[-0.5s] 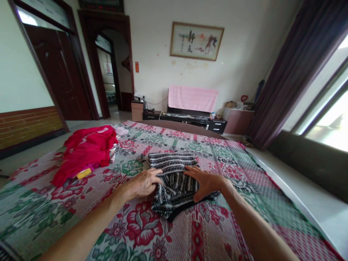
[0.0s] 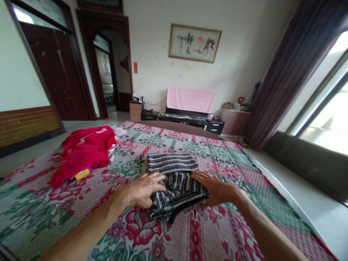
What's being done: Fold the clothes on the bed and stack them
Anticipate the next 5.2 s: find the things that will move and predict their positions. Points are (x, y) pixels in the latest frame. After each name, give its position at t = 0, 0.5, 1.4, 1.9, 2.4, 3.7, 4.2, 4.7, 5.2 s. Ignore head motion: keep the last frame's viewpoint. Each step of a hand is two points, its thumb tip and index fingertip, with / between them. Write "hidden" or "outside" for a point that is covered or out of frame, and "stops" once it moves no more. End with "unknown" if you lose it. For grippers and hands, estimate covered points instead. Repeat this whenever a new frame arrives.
black and white striped sweater: (175, 183) (175, 177) (171, 166) (172, 162) (170, 163) (168, 172) stops
left hand: (151, 202)/(165, 192) (156, 185)/(159, 185) (152, 160)/(150, 165) (149, 158)/(149, 157) (148, 159)/(146, 154) (147, 157)/(147, 157) (147, 157)/(146, 154) (145, 154)/(144, 148) (157, 166)/(156, 157)
right hand: (205, 207)/(190, 176) (201, 182)/(195, 182) (199, 166)/(191, 161) (196, 152)/(195, 148) (190, 155)/(193, 161) (183, 159)/(181, 161) (184, 158)/(183, 160) (182, 153)/(181, 152) (169, 166)/(169, 160)

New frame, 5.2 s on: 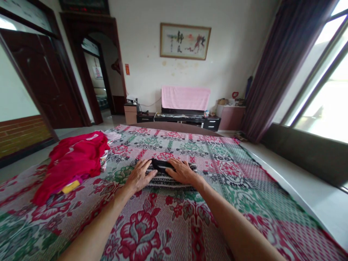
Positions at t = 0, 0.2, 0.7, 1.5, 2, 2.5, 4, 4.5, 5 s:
black and white striped sweater: (165, 175) (164, 178) (166, 178) (168, 177) (168, 177) (198, 176) (259, 177) (275, 177) (253, 176)
left hand: (154, 170)/(153, 161) (155, 170)/(153, 162) (140, 165)/(138, 161) (141, 168)/(140, 171) (142, 168)/(139, 175) (168, 162)/(164, 171) (231, 168)/(231, 168) (188, 174)/(190, 175) (139, 173)/(141, 168)
right hand: (167, 170)/(166, 163) (166, 171)/(165, 163) (194, 165)/(194, 155) (190, 171)/(190, 174) (189, 172)/(190, 172) (218, 168)/(217, 166) (277, 164)/(279, 155) (236, 169)/(233, 164) (190, 170)/(184, 166)

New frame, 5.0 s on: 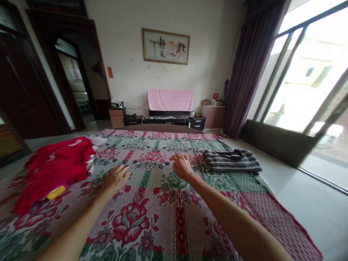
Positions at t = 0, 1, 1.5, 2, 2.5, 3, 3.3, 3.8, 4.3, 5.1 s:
red printed T-shirt: (57, 165) (55, 161) (53, 161) (97, 163) (115, 169) (111, 166) (124, 163) (148, 163) stops
left hand: (128, 172)/(130, 168) (74, 172)/(70, 166) (82, 163)/(84, 166) (137, 167)/(139, 170) (107, 159)/(108, 154) (86, 171)/(87, 166) (107, 164)/(111, 161) (141, 173)/(146, 173) (131, 174)/(131, 178) unknown
right hand: (175, 164)/(170, 161) (158, 166)/(154, 167) (158, 166)/(154, 166) (160, 161)/(158, 158) (150, 167)/(148, 165) (138, 178)/(132, 180) (153, 159)/(151, 159) (185, 152)/(184, 150) (145, 174)/(142, 168) (155, 166)/(152, 166)

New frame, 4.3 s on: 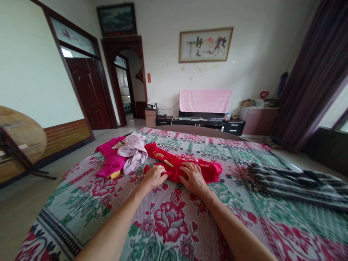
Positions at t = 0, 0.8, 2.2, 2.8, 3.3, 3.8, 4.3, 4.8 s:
red printed T-shirt: (182, 165) (182, 165) (181, 168) (181, 170) (181, 175) (180, 175) (177, 170) (177, 170)
pale pink garment: (133, 151) hidden (116, 152) stops
right hand: (181, 176)/(179, 170) (190, 170)/(187, 169) (180, 179)/(178, 170) (179, 183)/(178, 189) (218, 176)/(216, 176) unknown

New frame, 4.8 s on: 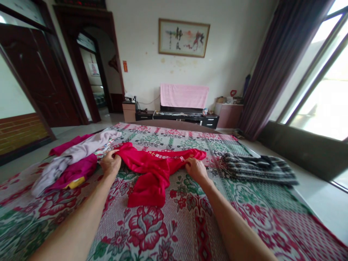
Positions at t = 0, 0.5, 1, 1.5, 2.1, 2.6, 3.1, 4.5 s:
red printed T-shirt: (156, 167) (160, 166) (161, 165) (164, 155) (169, 146) (167, 143) (167, 178) (166, 158)
left hand: (116, 155)/(118, 150) (120, 156)/(123, 151) (118, 156)/(122, 151) (128, 150)/(129, 146) (122, 134)/(125, 130) (107, 127)/(110, 122) (127, 165)/(121, 170) unknown
right hand: (189, 164)/(184, 162) (199, 157)/(198, 151) (168, 181)/(167, 179) (196, 152)/(192, 149) (217, 134)/(211, 128) (220, 131)/(218, 133) (212, 161)/(214, 160) (192, 141)/(188, 135)

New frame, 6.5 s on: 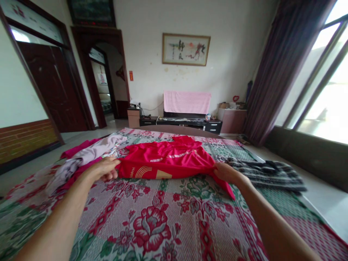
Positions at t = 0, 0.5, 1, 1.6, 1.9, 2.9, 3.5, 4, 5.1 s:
red printed T-shirt: (167, 161) (169, 123) (167, 151) (167, 154) (166, 155) (169, 157) stops
left hand: (122, 162)/(121, 166) (128, 109)/(129, 104) unknown

